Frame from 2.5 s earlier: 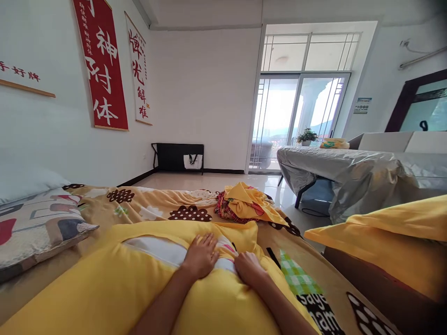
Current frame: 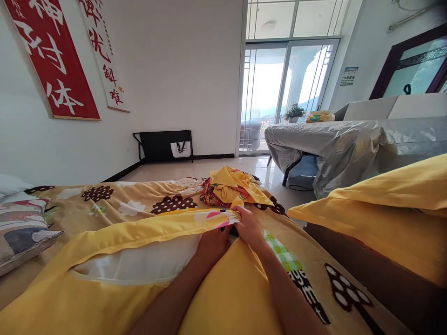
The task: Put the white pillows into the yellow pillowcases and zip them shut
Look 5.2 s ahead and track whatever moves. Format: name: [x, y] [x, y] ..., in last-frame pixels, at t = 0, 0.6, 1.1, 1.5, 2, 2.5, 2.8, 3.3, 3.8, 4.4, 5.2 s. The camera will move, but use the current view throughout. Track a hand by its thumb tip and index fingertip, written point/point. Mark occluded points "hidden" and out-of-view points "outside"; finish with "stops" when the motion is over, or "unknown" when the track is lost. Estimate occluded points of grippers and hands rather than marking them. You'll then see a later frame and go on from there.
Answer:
yellow pillowcase with rabbit print: [164, 284] [161, 286] [161, 287] [161, 285] [159, 287] [161, 287] [158, 291] [156, 290] [157, 290] stops
white pillow: [147, 262] [143, 264] [140, 269] [136, 272] [131, 274] [130, 277] [129, 280] stops
left hand: [228, 238]/[232, 220] [223, 228]/[220, 216] [229, 239]/[221, 215] [224, 229]/[219, 216] [218, 225]/[221, 211] [226, 241]/[227, 245] [235, 243]/[241, 232] [234, 245]/[236, 246] [232, 243]/[239, 241] [227, 234]/[233, 225] [227, 237]/[232, 229]
right hand: [233, 222]/[229, 216] [238, 222]/[230, 209] [239, 218]/[233, 211] [244, 221]/[236, 216] [233, 226]/[226, 213] [237, 221]/[229, 213] [233, 223]/[224, 216] [229, 222]/[224, 219] [227, 226]/[219, 221] [225, 221]/[218, 215] [224, 223]/[216, 217]

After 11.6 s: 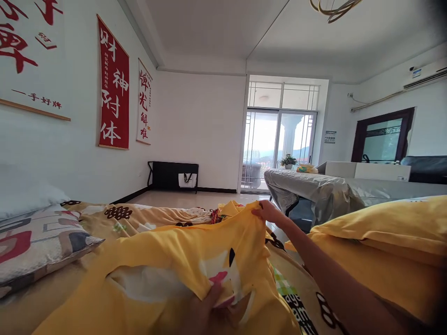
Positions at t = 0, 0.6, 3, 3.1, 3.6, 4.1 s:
yellow pillowcase with rabbit print: [182, 270] [206, 262] [192, 264] [194, 257] [208, 260] [210, 264]
white pillow: [150, 284] [173, 303] outside [154, 317] [164, 323] [164, 308]
right hand: [249, 209]/[255, 209] [255, 168]/[263, 176] [239, 151]/[251, 163] [228, 150]/[240, 159] [242, 230]/[238, 223] [248, 241]/[240, 234]

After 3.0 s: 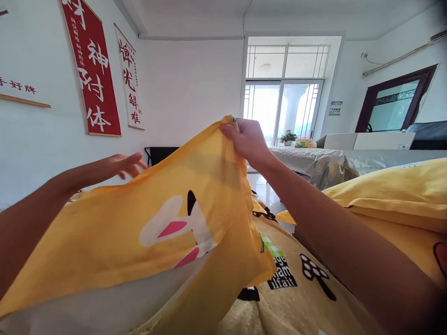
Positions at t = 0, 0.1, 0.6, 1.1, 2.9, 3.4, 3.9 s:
yellow pillowcase with rabbit print: [175, 237] [176, 232] [190, 233] [195, 237] [166, 263] [133, 266] [148, 255]
white pillow: [126, 302] [134, 282] [145, 286] [148, 275] [156, 230] [117, 241] [147, 228]
left hand: [151, 158]/[150, 176] [197, 145]/[196, 149] [220, 127]/[210, 141] [216, 128]/[210, 138] unknown
right hand: [220, 123]/[234, 135] [207, 123]/[222, 132] [225, 205]/[224, 199] [232, 215]/[228, 209] [252, 274]/[254, 276] [239, 244]/[244, 247] [220, 227]/[219, 218]

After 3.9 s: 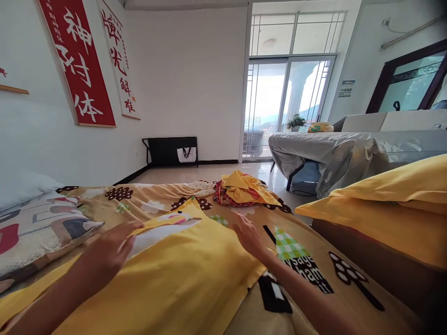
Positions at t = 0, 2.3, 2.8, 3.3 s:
yellow pillowcase with rabbit print: [154, 274] [125, 271] [147, 280] [154, 279]
white pillow: [150, 237] hidden outside outside
right hand: [235, 226]/[232, 215] [267, 314]/[273, 321] [292, 316]/[292, 323] [283, 318]/[289, 322]

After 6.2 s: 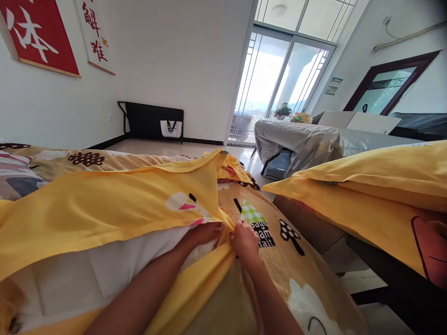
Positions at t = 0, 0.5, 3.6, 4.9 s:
yellow pillowcase with rabbit print: [126, 228] [126, 232] [126, 233] [116, 217]
white pillow: [94, 274] [95, 280] hidden [110, 248]
right hand: [235, 231]/[233, 224] [224, 224]/[226, 220] [227, 222]/[227, 224] [235, 214]/[230, 226]

